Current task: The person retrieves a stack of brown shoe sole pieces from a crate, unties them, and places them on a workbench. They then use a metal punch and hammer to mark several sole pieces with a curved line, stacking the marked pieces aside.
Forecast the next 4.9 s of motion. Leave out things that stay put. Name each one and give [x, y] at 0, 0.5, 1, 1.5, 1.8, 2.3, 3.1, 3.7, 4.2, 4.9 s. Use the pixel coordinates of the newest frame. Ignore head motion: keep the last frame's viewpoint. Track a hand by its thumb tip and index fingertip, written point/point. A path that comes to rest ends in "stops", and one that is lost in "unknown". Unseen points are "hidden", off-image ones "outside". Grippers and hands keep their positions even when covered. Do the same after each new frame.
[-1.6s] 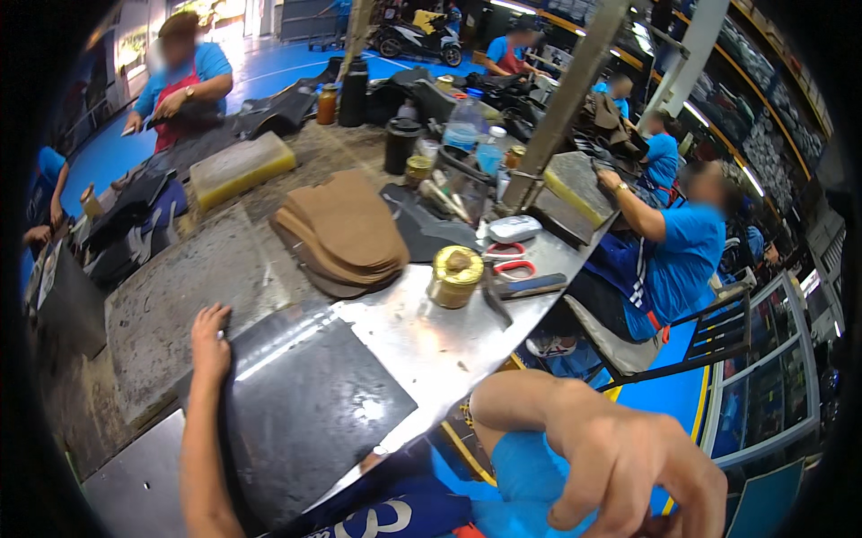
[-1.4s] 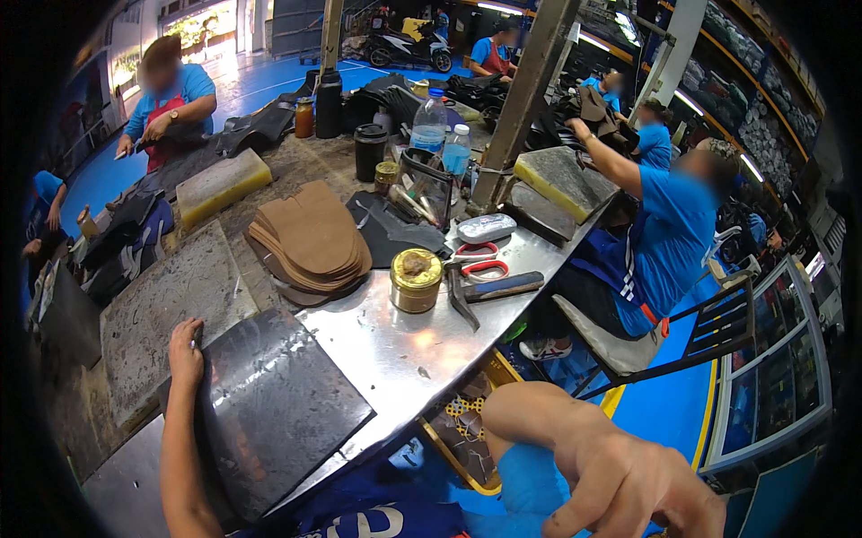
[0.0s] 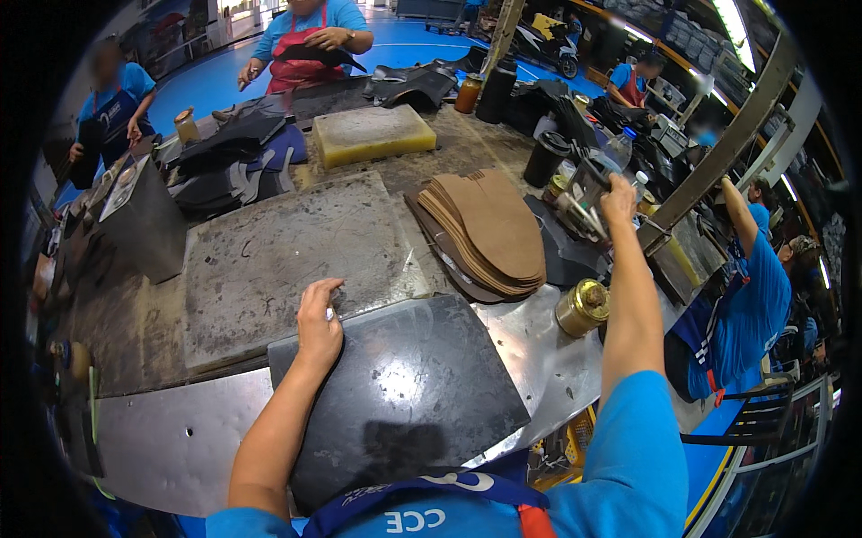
clear zippered tool pouch: [587, 196] [405, 232] [286, 334] [301, 354] [310, 361] [358, 343] [373, 363] [369, 366] [368, 370] [366, 347]
left hand: [325, 310]/[337, 281] [368, 287]/[394, 278] [241, 329]/[315, 276] [237, 331]/[321, 284] [248, 334]/[336, 284] [291, 299]/[366, 285] [329, 293]/[386, 302] [327, 290]/[384, 302] [328, 291]/[383, 307] [322, 289]/[380, 293]
right hand: [607, 194]/[609, 178] [475, 199]/[496, 190] [366, 411]/[333, 391] [365, 455]/[331, 439] [379, 402]/[365, 394] [395, 360]/[390, 349] [389, 384]/[373, 371] [395, 384]/[361, 369] [375, 383]/[369, 376] [388, 366]/[365, 358]

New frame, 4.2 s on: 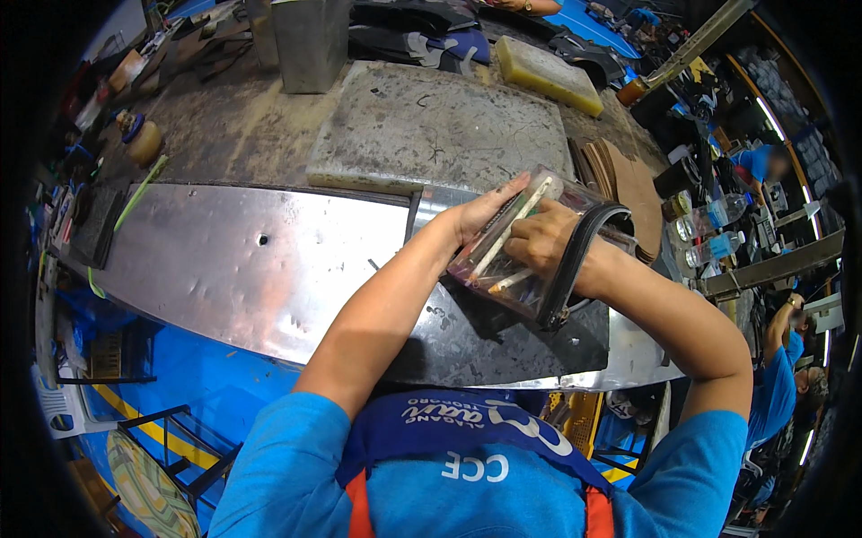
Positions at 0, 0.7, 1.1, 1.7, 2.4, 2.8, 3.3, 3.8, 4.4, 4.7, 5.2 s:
clear zippered tool pouch: [533, 247] [537, 228] [530, 214] [529, 192] [581, 224] [579, 256] [635, 233] [729, 239] [700, 260] stops
thin dark metal tool: hidden hidden hidden hidden hidden [631, 263] [684, 254] [716, 276] [734, 290] [715, 286] [666, 278]
left hand: [522, 167]/[547, 209] [514, 164]/[547, 197] [503, 154]/[549, 182] [488, 155]/[536, 175] [514, 171]/[476, 194] [634, 190]/[636, 176] [635, 191]/[646, 174] [571, 214]/[575, 198] unknown
right hand: [527, 263]/[523, 255] [548, 254]/[529, 238] [556, 237]/[548, 228] [610, 166]/[606, 166] [600, 236]/[603, 237] [582, 271]/[611, 250] [658, 229]/[663, 237] [734, 241]/[738, 240] [735, 277]/[733, 292] [722, 250]/[714, 257] [612, 228]/[612, 230]

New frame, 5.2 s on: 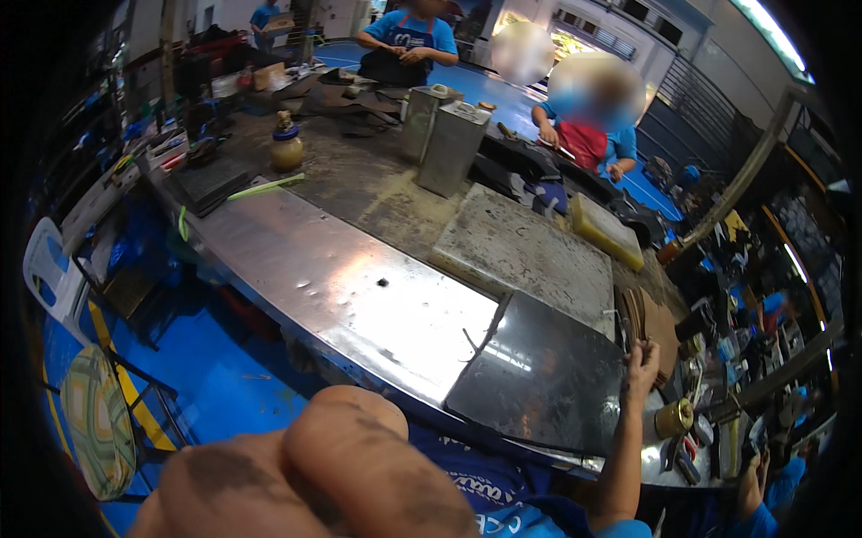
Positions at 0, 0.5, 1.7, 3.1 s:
thin dark metal tool: [675, 392] [613, 372] [620, 331] [636, 316]
right hand: [638, 343]/[638, 346] [596, 374]/[600, 382] [623, 321]/[612, 328] [630, 294]/[617, 294]

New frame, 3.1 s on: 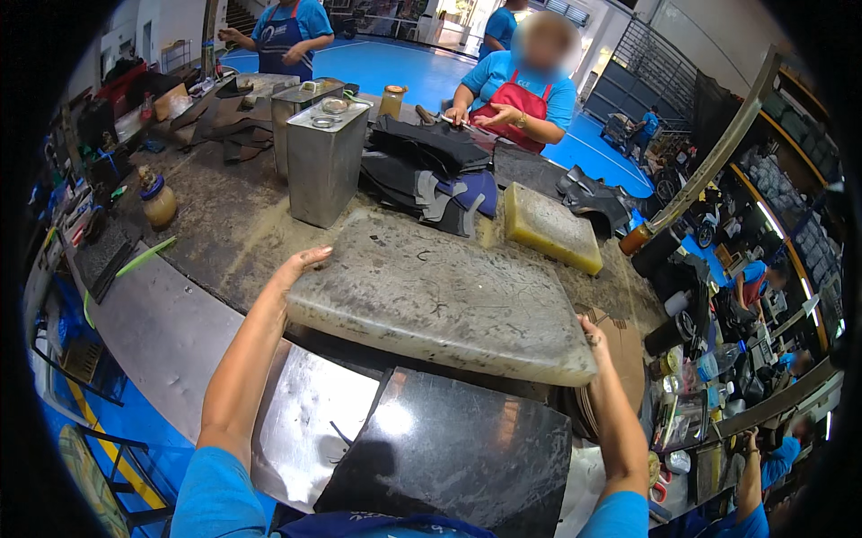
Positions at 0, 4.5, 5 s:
thick gray cutting board: [442, 296] [448, 437] [448, 437]
left hand: [328, 251]/[334, 248] [503, 361]/[486, 348] [503, 360]/[486, 347]

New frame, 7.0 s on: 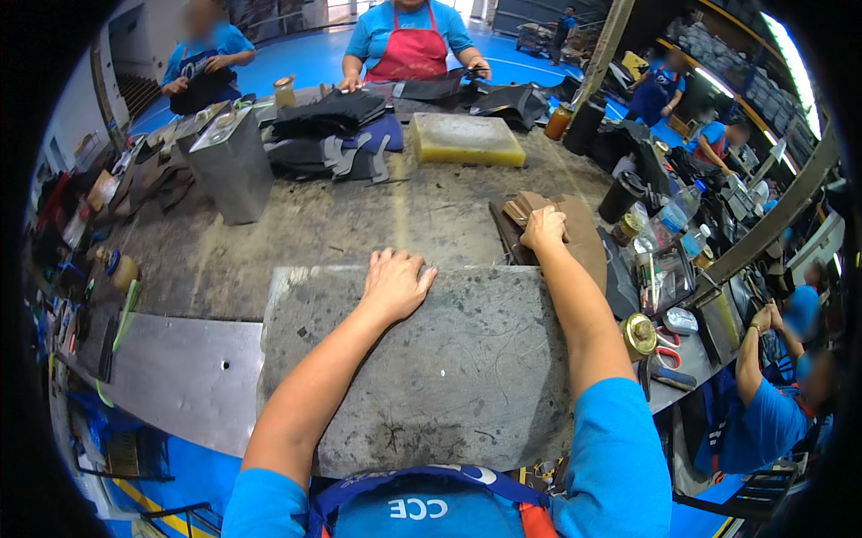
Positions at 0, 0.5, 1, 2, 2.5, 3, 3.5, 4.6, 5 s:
stack of tan leather pieces: [566, 239] [584, 225] [427, 214] stops
tied bundle of dark brown and tan leather pieces: hidden [526, 230] [526, 230] [567, 252] [568, 253] [568, 253] [568, 253] [567, 252] [579, 179]
right hand: [527, 236]/[544, 220] [579, 187]/[597, 184] [401, 214]/[422, 195] [506, 249]/[530, 236] [520, 237]/[526, 233] [520, 235]/[526, 233] [520, 237]/[525, 235] [532, 227]/[537, 223] [584, 152]/[596, 153]

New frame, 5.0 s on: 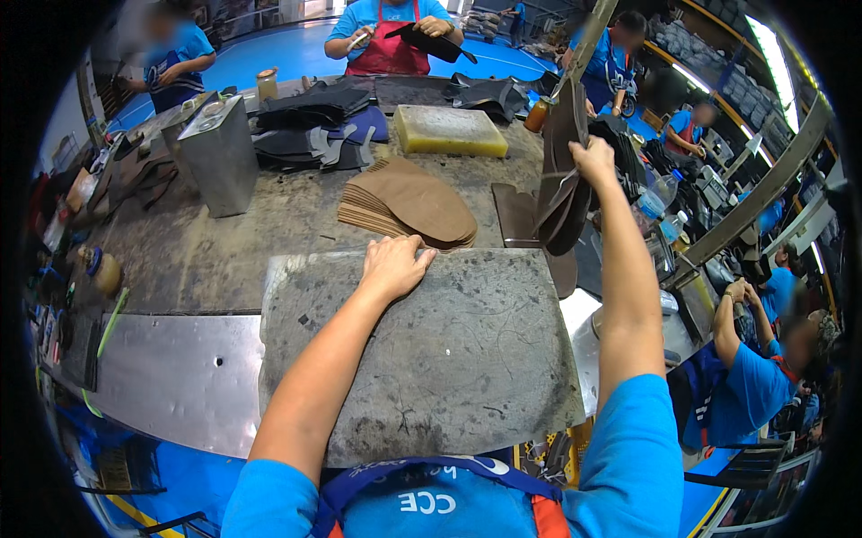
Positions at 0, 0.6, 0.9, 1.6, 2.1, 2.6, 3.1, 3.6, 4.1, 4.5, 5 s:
tied bundle of dark brown and tan leather pieces: [564, 168] [465, 207] [461, 282] [467, 288] [443, 253] [428, 234] [399, 208] [357, 182] [343, 173] [345, 171] [353, 182]
thin dark metal tool: hidden [568, 194] [615, 278] [664, 420] hidden hidden hidden [514, 468] hidden hidden hidden
left hand: [432, 252]/[416, 245] [353, 189]/[401, 176] [415, 217]/[417, 219] [400, 212]/[406, 214] [378, 182]/[389, 186] [363, 178]/[374, 177] [340, 167]/[349, 155] [310, 146]/[315, 135] [301, 141]/[306, 134] [301, 146]/[304, 141] [311, 150]/[314, 147]
right hand: [569, 143]/[579, 144] [520, 145]/[509, 144] [522, 226]/[533, 239] [668, 401]/[651, 395] [509, 508]/[509, 507] [474, 515]/[473, 515] [464, 500]/[462, 498] [516, 469]/[514, 465] [537, 481]/[549, 477] [538, 477]/[546, 476] [506, 480]/[511, 473]

